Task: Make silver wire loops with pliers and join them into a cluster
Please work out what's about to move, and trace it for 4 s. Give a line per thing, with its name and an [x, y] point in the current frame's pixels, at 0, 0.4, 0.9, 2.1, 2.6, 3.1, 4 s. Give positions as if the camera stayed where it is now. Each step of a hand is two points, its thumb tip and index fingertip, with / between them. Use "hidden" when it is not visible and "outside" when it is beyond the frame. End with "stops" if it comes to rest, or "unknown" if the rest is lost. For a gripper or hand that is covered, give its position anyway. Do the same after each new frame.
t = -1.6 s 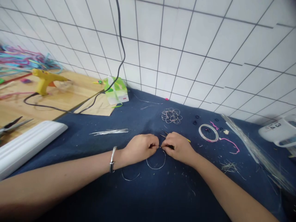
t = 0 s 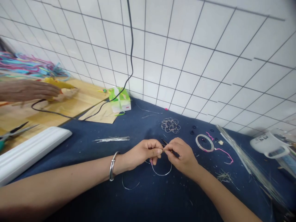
silver wire loop with pink section: [161, 163] [164, 164] [164, 157] [159, 147] [161, 147] stops
left hand: [162, 151]/[162, 154] [162, 153]/[164, 156] [162, 153]/[163, 158] [156, 141]/[158, 145] [158, 141]/[159, 141] stops
right hand: [168, 150]/[165, 152] [169, 151]/[165, 153] [172, 148]/[170, 150] [159, 153]/[157, 150] [165, 146]/[160, 154] stops

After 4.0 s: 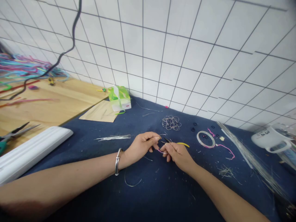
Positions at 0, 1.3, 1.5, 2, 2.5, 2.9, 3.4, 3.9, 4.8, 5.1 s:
silver wire loop with pink section: [163, 144] [162, 145] [161, 146] [159, 143] [158, 142] [157, 140] [157, 141] [158, 140] stops
yellow-handled pliers: [174, 144] [174, 144] [174, 144] [173, 146] [177, 136] [173, 138] stops
right hand: [166, 145]/[162, 152] [172, 141]/[166, 140] [170, 142]/[165, 141] [173, 153]/[175, 144] [176, 138]/[177, 136] [173, 140]/[175, 137] [173, 141]/[176, 139] [173, 141]/[177, 141] stops

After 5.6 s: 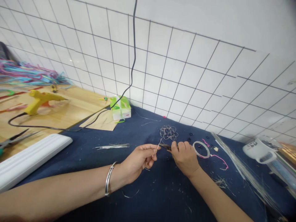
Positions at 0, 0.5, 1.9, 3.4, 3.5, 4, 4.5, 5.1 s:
silver wire loop with pink section: [158, 147] [159, 146] [160, 161] [161, 163] [161, 163] [161, 165] [160, 166] [160, 168]
left hand: [157, 151]/[160, 148] [158, 155]/[160, 152] [155, 154]/[162, 150] [160, 153]/[161, 156] [160, 152]/[161, 156] [159, 155]/[160, 159] [157, 156]/[157, 160] [156, 164]/[160, 160]
right hand: [173, 149]/[174, 143] [177, 148]/[173, 143] [167, 153]/[164, 157] [167, 154]/[162, 157] [167, 155]/[163, 156] [167, 156]/[164, 159] [167, 157]/[165, 161] [166, 160]/[166, 163]

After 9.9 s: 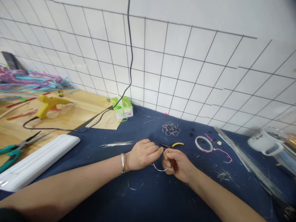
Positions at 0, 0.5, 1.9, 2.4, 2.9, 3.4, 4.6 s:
left hand: [158, 154]/[163, 151] [158, 154]/[163, 151] [161, 148]/[161, 152] [160, 151]/[162, 153] [161, 151]/[160, 154] stops

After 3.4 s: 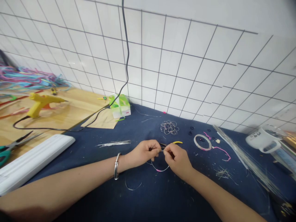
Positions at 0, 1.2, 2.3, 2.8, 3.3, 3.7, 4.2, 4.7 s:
silver wire loop with pink section: [160, 161] [161, 161] [162, 159] [161, 161] [160, 163] [160, 163] [159, 163] [157, 166]
left hand: [160, 150]/[160, 153] [161, 151]/[161, 151] [162, 151]/[162, 151] [161, 154]/[160, 153] [159, 155]/[160, 154] [161, 157]/[160, 157] [157, 154]/[161, 158] [157, 160]/[158, 162]
right hand: [168, 153]/[166, 155] [167, 155]/[167, 158] [169, 153]/[169, 156] [167, 155]/[168, 160] [166, 155]/[167, 159] [166, 154]/[165, 157] [166, 155]/[166, 159] [164, 159]/[166, 164]

